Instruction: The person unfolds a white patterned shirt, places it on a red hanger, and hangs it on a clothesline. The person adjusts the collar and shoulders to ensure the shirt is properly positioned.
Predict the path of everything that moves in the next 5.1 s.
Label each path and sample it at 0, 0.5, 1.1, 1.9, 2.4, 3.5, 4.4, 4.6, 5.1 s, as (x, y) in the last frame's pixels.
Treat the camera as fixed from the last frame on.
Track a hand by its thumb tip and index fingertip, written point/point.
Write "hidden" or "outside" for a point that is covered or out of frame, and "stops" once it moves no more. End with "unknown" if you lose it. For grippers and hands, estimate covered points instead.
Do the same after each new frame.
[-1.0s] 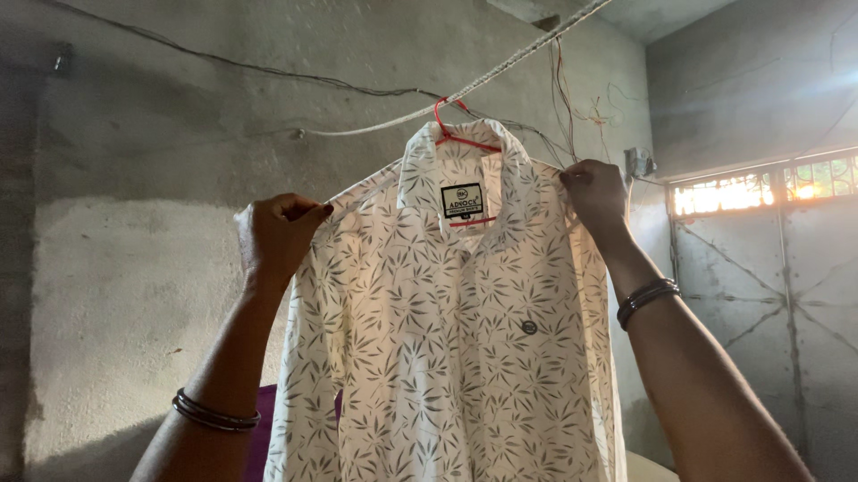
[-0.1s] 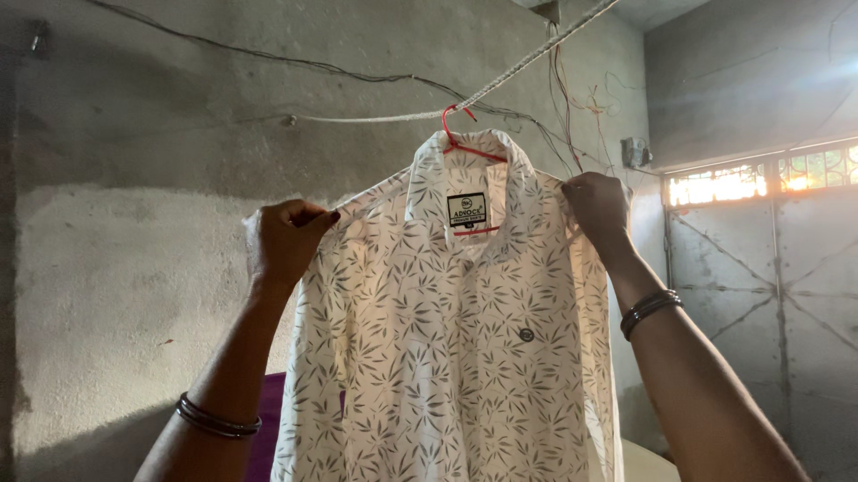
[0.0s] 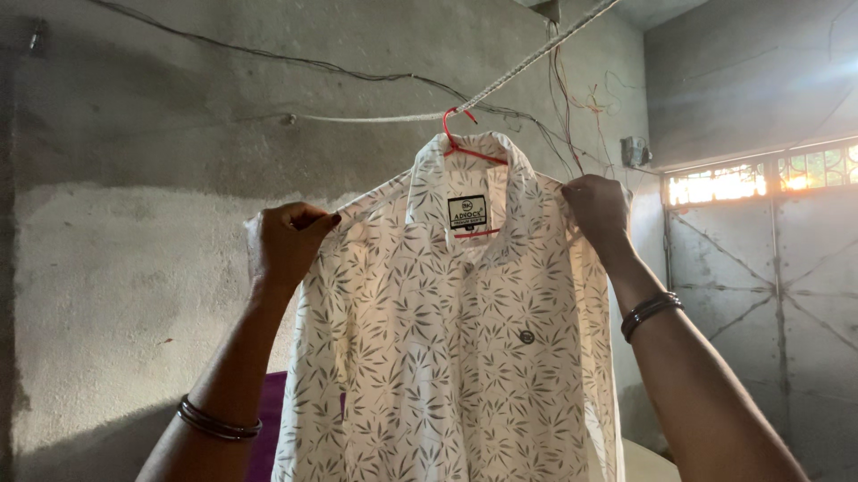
red hanger: (461, 151) (463, 165) (464, 172) stops
left hand: (335, 218)/(330, 218) (337, 234)/(327, 231) (340, 239)/(332, 236) (335, 239)/(327, 239) (335, 238)/(329, 238) (334, 239)/(325, 237) (336, 237)/(325, 224) (336, 237)/(324, 219) (335, 239)/(318, 215)
right hand: (564, 189)/(568, 188) (563, 204)/(567, 199) (563, 212)/(564, 208) (561, 210)/(562, 205) (558, 208)/(560, 205) (557, 212)/(562, 208) (549, 217)/(558, 204) (544, 221)/(556, 200) (543, 237)/(555, 209)

